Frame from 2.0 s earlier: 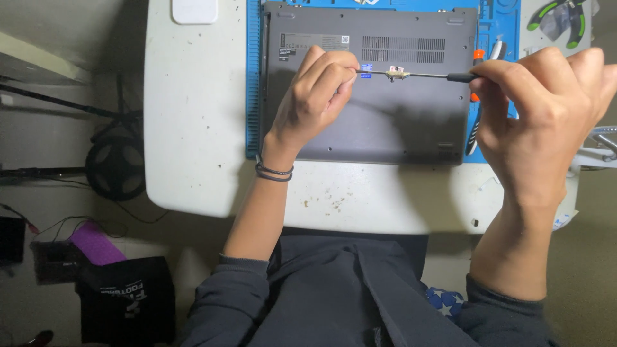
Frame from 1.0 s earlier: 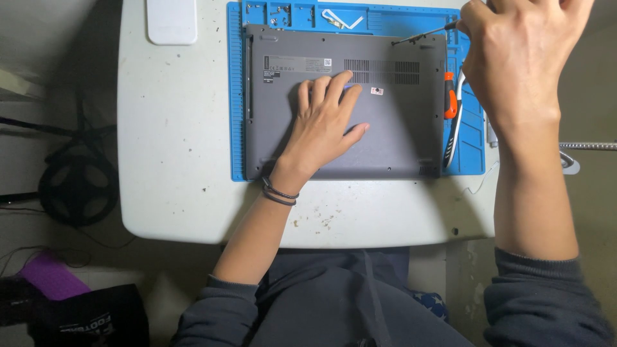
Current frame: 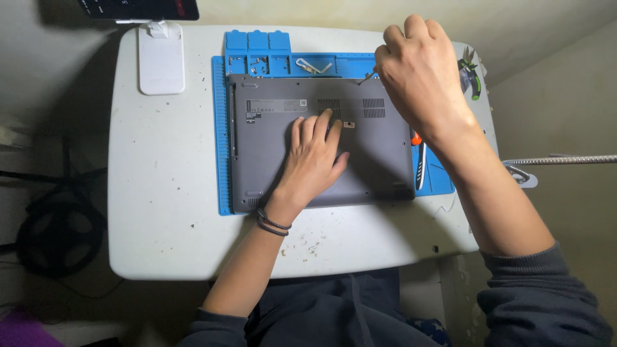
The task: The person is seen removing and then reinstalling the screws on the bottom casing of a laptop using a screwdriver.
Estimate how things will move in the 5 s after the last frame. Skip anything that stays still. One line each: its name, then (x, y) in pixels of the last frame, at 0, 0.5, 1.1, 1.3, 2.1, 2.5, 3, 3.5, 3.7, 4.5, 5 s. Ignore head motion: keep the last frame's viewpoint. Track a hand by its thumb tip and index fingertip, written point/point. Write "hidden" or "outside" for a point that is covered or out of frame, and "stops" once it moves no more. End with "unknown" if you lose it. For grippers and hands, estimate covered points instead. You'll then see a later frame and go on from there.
black-handled precision screwdriver: (373, 73) (379, 68) (377, 70) (375, 72) (384, 70) (383, 123) (382, 131) (373, 138) (376, 134) (376, 135) (383, 126)
left hand: (345, 154)/(338, 125) (345, 154)/(337, 126) (346, 154)/(338, 126) (346, 154)/(339, 125) (346, 147)/(338, 122) (340, 126)/(339, 117) (343, 135)/(345, 130) (340, 140)/(342, 145) (325, 133)/(327, 139) (337, 131)/(340, 134) (307, 113)/(312, 110)
right hand: (414, 57)/(399, 74) (380, 52)/(401, 60) (381, 56)/(398, 64) (404, 57)/(398, 68) (421, 58)/(412, 71) (406, 118)/(403, 124) (406, 124)/(400, 128) (397, 132)/(390, 135) (397, 131)/(391, 133) (403, 129)/(394, 136) (405, 128)/(404, 132)

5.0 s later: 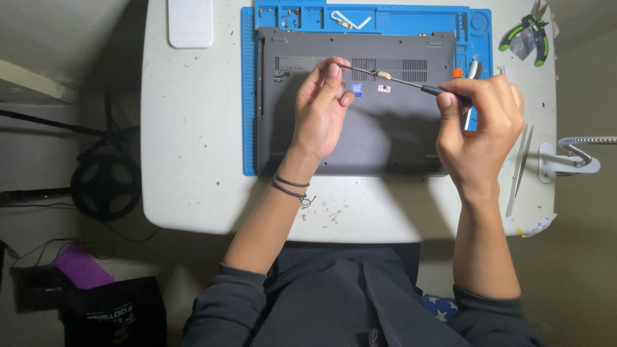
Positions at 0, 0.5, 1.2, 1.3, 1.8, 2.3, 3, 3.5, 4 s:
black-handled precision screwdriver: (420, 87) (429, 93) (444, 90) (454, 86) (522, 86) (516, 103) (487, 99) stops
left hand: (336, 69)/(342, 66) (341, 71)/(347, 70) (353, 82)/(351, 52) (360, 87)/(349, 40) (399, 122)/(398, 89) (399, 123)/(399, 90) (400, 124)/(400, 91) (399, 125)/(400, 93) (419, 137)/(427, 105)
right hand: (446, 89)/(445, 95) (460, 92)/(454, 108) (475, 89)/(464, 97) (487, 85)/(477, 94) (564, 86)/(557, 91) (565, 89)/(554, 106) (535, 88)/(528, 114) (524, 84)/(526, 94) (510, 86)/(514, 91)

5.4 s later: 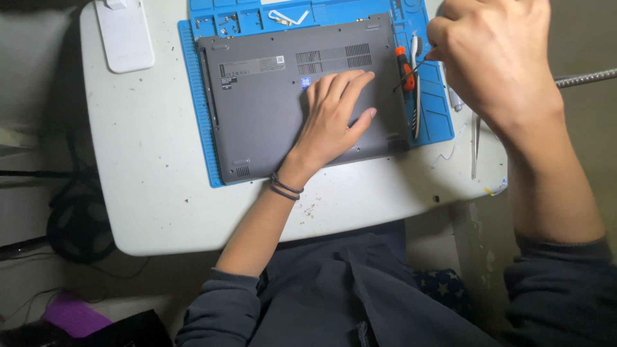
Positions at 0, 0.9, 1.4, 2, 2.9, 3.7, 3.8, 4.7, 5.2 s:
black-handled precision screwdriver: (420, 63) (378, 71) (374, 77) (368, 75) (357, 68) (376, 49) (374, 51) (317, 124) (297, 133)
left hand: (370, 110)/(371, 78) (332, 94)/(336, 98) (340, 96)/(341, 104) (325, 97)/(326, 100) (313, 86)/(311, 93) (294, 82)/(290, 87) (296, 81)/(292, 87) (240, 84)/(251, 86) (246, 89)/(255, 94)
right hand: (435, 43)/(446, 44) (398, 54)/(399, 55) (397, 60)/(391, 64) (395, 60)/(388, 63) (383, 51)/(382, 55) (407, 34)/(404, 48) (401, 29)/(402, 46) (323, 90)/(334, 110) (308, 98)/(306, 120)

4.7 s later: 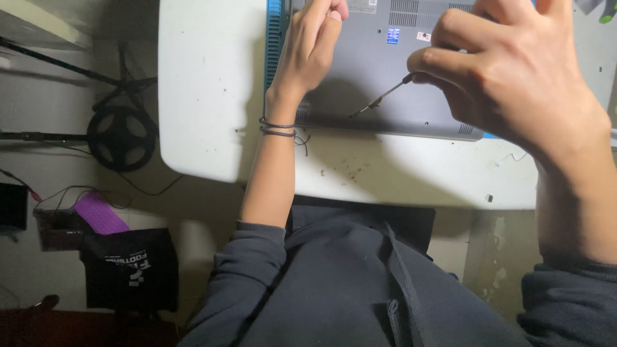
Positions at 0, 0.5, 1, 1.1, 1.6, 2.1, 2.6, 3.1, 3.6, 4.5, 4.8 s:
black-handled precision screwdriver: (402, 82) (379, 86) (377, 90) (370, 94) (349, 109) (357, 103) (363, 100) (372, 89) (373, 86) (374, 87) (391, 72)
left hand: (332, 15)/(340, 22) (336, 23)/(342, 33) (335, 24)/(341, 33) (333, 23)/(339, 35) (335, 23)/(340, 33) (335, 24)/(340, 36) (340, 26)/(342, 41) (344, 32)/(349, 42) (348, 40)/(350, 47) (347, 44)/(353, 53) (368, 38)/(371, 50)
right hand: (424, 44)/(429, 70) (407, 48)/(394, 73) (402, 57)/(391, 76) (388, 63)/(385, 78) (392, 66)/(380, 97) (372, 70)/(382, 91) (386, 78)/(396, 87) (384, 81)/(383, 69) (375, 80)/(406, 73) (384, 73)/(403, 76) (399, 59)/(428, 53)

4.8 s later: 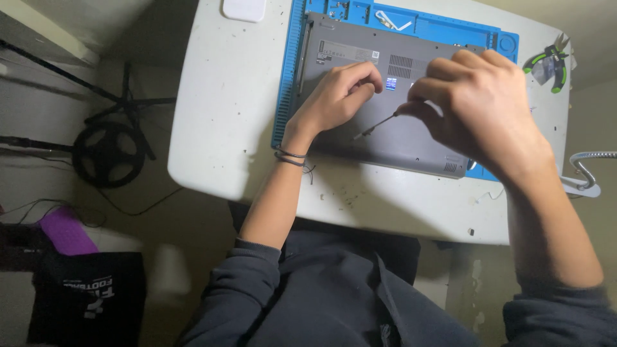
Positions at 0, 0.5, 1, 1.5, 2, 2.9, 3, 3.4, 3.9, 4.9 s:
black-handled precision screwdriver: (393, 115) (453, 106) (453, 108) (448, 110) (444, 104) (474, 83) (473, 83) (484, 84) (507, 122) (517, 152)
left hand: (377, 86)/(377, 96) (406, 108)/(410, 102) (412, 105)/(412, 107) (409, 104)/(406, 110) (403, 97)/(397, 103) (386, 69)/(389, 71) (386, 69)/(390, 71) (395, 77)/(395, 80) (414, 112)/(424, 103) (444, 155)/(443, 156)
right hand: (400, 105)/(424, 103) (481, 93)/(486, 119) (479, 98)/(484, 119) (470, 102)/(478, 113) (467, 94)/(472, 109) (508, 72)/(506, 90) (506, 72)/(504, 90) (507, 73)/(518, 84) (525, 108)/(530, 115) (564, 144)/(565, 167)

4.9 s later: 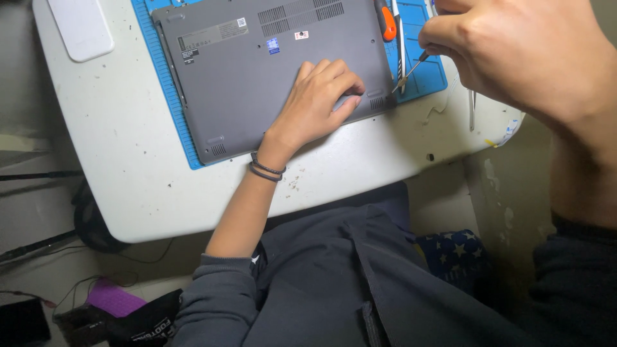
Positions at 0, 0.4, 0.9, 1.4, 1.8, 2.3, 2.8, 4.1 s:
black-handled precision screwdriver: (419, 61) (414, 70) (408, 67) (403, 70) (400, 58) (397, 55) (409, 64) outside
left hand: (356, 97)/(356, 98) (373, 87)/(381, 76) (411, 52)/(427, 53) (411, 46)/(419, 42) (396, 45)/(409, 34) (403, 57)/(402, 49) (418, 59)/(431, 50) (357, 100)/(358, 64)
right hand: (465, 27)/(473, 56) (438, 38)/(447, 55) (416, 17)/(426, 20) (408, 9)/(402, 5) (396, 23)/(376, 5) (387, 28)/(398, 24) (420, 26)/(408, 11) outside/(443, 2)

